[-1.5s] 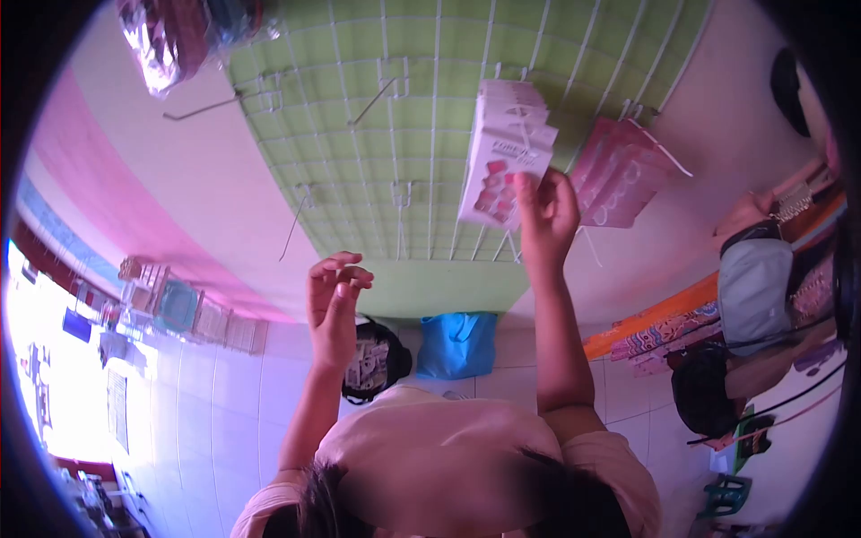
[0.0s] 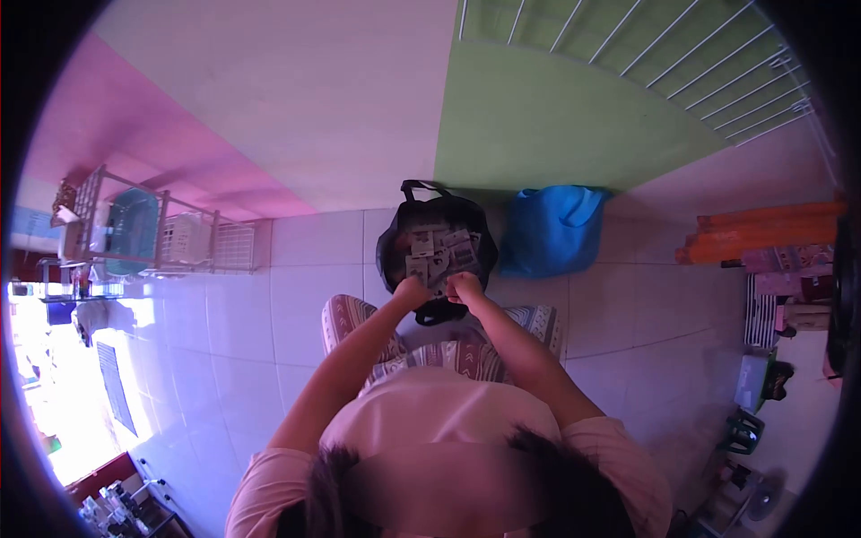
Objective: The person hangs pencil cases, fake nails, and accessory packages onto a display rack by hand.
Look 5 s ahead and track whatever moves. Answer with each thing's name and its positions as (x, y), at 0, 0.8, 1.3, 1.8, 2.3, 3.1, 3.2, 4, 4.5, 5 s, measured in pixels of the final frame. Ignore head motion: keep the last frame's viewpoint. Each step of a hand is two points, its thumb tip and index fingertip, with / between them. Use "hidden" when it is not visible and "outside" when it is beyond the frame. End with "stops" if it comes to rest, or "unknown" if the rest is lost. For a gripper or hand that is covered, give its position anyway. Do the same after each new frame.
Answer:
white Forever fake nail box: hidden hidden hidden hidden (435, 231) (563, 406) (590, 399) hidden hidden hidden
white Forever fake nail box: hidden hidden hidden hidden (429, 270) (528, 442) (563, 439) hidden hidden hidden
left hand: (426, 293)/(419, 286) (427, 277)/(413, 260) (434, 275)/(419, 264) (431, 284)/(421, 268) (439, 284)/(424, 274) (515, 392)/(527, 380) (541, 401)/(557, 388) unknown
right hand: (447, 277)/(447, 280) (447, 243)/(451, 243) (440, 262)/(437, 257) (444, 235)/(438, 224) (451, 251)/(450, 236) (554, 422)/(560, 396) (585, 411)/(583, 394) unknown

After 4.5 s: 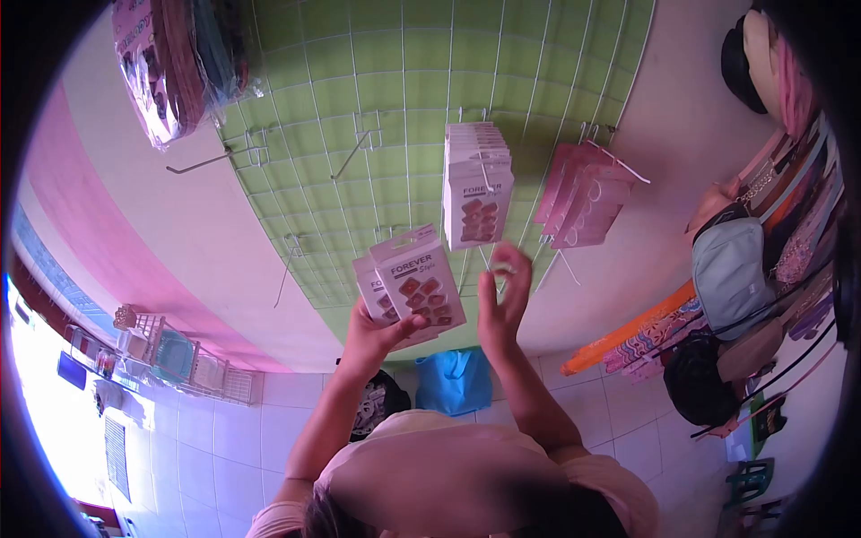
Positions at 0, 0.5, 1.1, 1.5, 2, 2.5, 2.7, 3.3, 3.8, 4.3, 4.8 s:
white Forever fake nail box: (420, 284) (478, 230) (469, 195) (469, 195) hidden hidden hidden hidden hidden hidden hidden
white Forever fake nail box: (375, 293) (390, 296) (452, 276) (489, 246) (479, 229) stops
left hand: (422, 322)/(412, 292) (394, 301)/(391, 293) (427, 307)/(413, 261) (356, 319)/(350, 294) (306, 346)/(302, 332) (270, 384)/(271, 378) (288, 412)/(292, 411) (348, 411)/(344, 406) (346, 409)/(350, 408) (339, 418)/(339, 415) (344, 433)/(344, 427)
right hand: (473, 272)/(504, 247) (487, 258)/(498, 248) (457, 302)/(472, 288) (489, 267)/(495, 264) (483, 260)/(491, 253) (385, 363)/(389, 363) (353, 396)/(359, 396) (353, 400)/(362, 398) (342, 386)/(348, 385) (361, 398)/(364, 401) (345, 408)/(351, 403)

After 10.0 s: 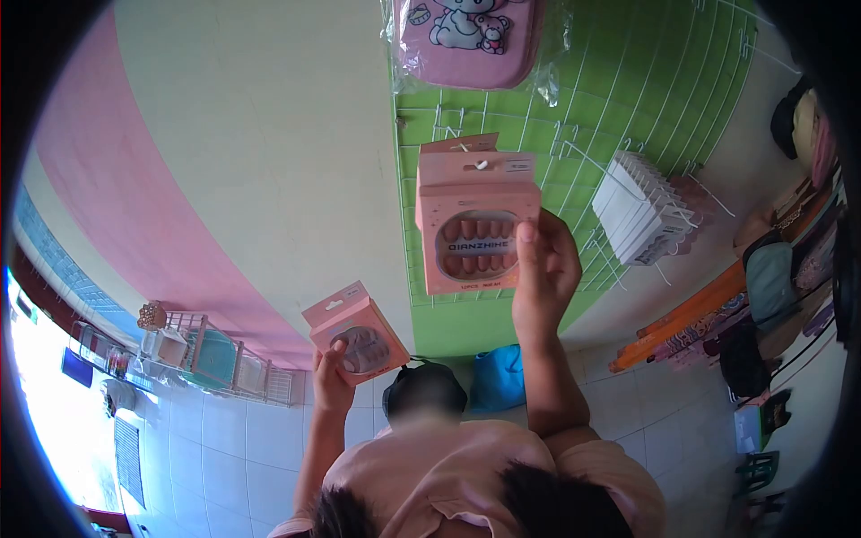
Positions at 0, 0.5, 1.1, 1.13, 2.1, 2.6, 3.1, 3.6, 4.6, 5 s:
pink fake nail box: (479, 226) (460, 206) (472, 189) (472, 189) (472, 189) hidden hidden hidden hidden hidden
pink fake nail box: (357, 338) (393, 312) (466, 302) (471, 288) (473, 216) (473, 216) hidden hidden hidden hidden
left hand: (337, 346)/(339, 322) (381, 326)/(373, 292) (373, 286)/(386, 267) (378, 284)/(388, 266) (364, 353)/(369, 348) (377, 409)/(378, 406) (388, 427)/(391, 427) (402, 421)/(407, 418) (403, 430)/(408, 426) (402, 431)/(408, 427)
right hand: (525, 230)/(520, 212) (491, 257)/(486, 237) (502, 307)/(504, 291) (507, 296)/(510, 283) (505, 272)/(499, 268) (482, 358)/(477, 366) (446, 422)/(447, 427) (428, 404)/(428, 405) (412, 389)/(412, 385) (417, 385)/(415, 381)

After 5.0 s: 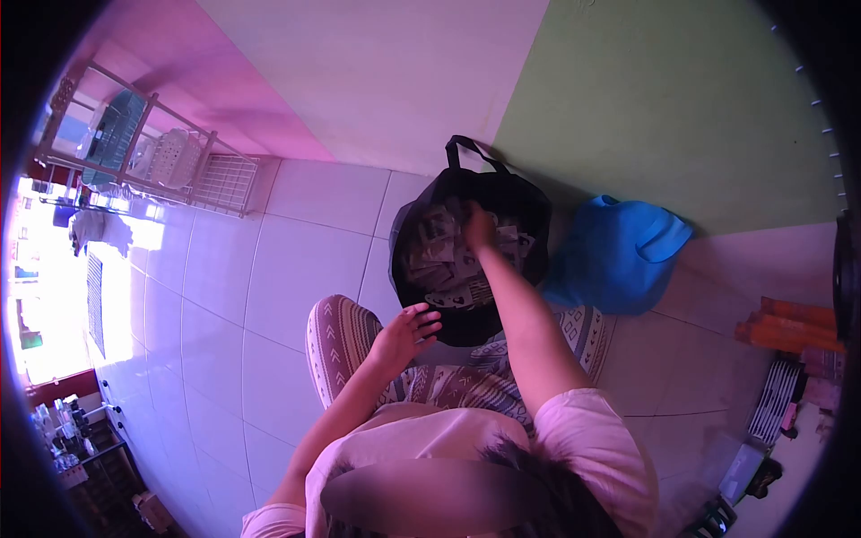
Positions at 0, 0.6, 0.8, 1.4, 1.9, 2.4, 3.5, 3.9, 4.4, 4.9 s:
black nail tip packet: hidden (439, 322) (434, 328) (406, 304) hidden hidden hidden hidden hidden hidden
pale pink nail tip packet: hidden hidden hidden (459, 229) (367, 300) (345, 305) (360, 302) (399, 282) hidden hidden
yellow nail tip packet: hidden hidden hidden hidden hidden hidden (456, 237) (462, 262) (412, 285) (393, 290)
stack of nail tip packets: hidden hidden hidden hidden hidden hidden (448, 256) (446, 280) (412, 311) (401, 306)
left hand: (409, 314)/(425, 307) (445, 317)/(430, 289) (439, 322)/(432, 313) (397, 299)/(397, 292) (358, 294)/(351, 285) (334, 301)/(328, 291) (350, 298)/(348, 287) (407, 280)/(413, 275) (397, 295)/(393, 289) (382, 297)/(395, 288)
right hand: (469, 217)/(466, 206) (448, 288)/(442, 286) (447, 242)/(460, 238) (474, 240)/(481, 237) (437, 249)/(445, 250) (427, 267)/(443, 249) (457, 251)/(456, 243) (481, 287)/(470, 261) (418, 313)/(422, 279) (427, 277)/(426, 260)

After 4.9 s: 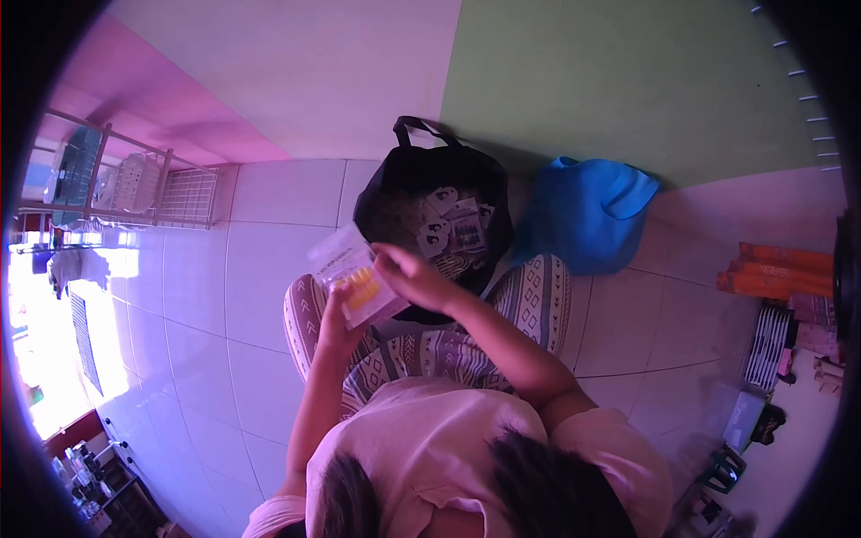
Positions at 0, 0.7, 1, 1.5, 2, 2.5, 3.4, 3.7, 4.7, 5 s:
yellow nail tip packet: (355, 277) (272, 280) (126, 266) hidden hidden hidden hidden hidden hidden hidden
stack of nail tip packets: (365, 292) (297, 286) (159, 281) hidden hidden hidden hidden hidden hidden hidden
dark green nail tip packet: (465, 227) (469, 215) (643, 174) hidden hidden hidden hidden hidden hidden hidden
left hand: (345, 286)/(358, 275) (255, 291)/(282, 274) (109, 307)/(152, 264) unknown
right hand: (384, 260)/(384, 243) (470, 208)/(477, 204) (675, 162)/(649, 171) unknown

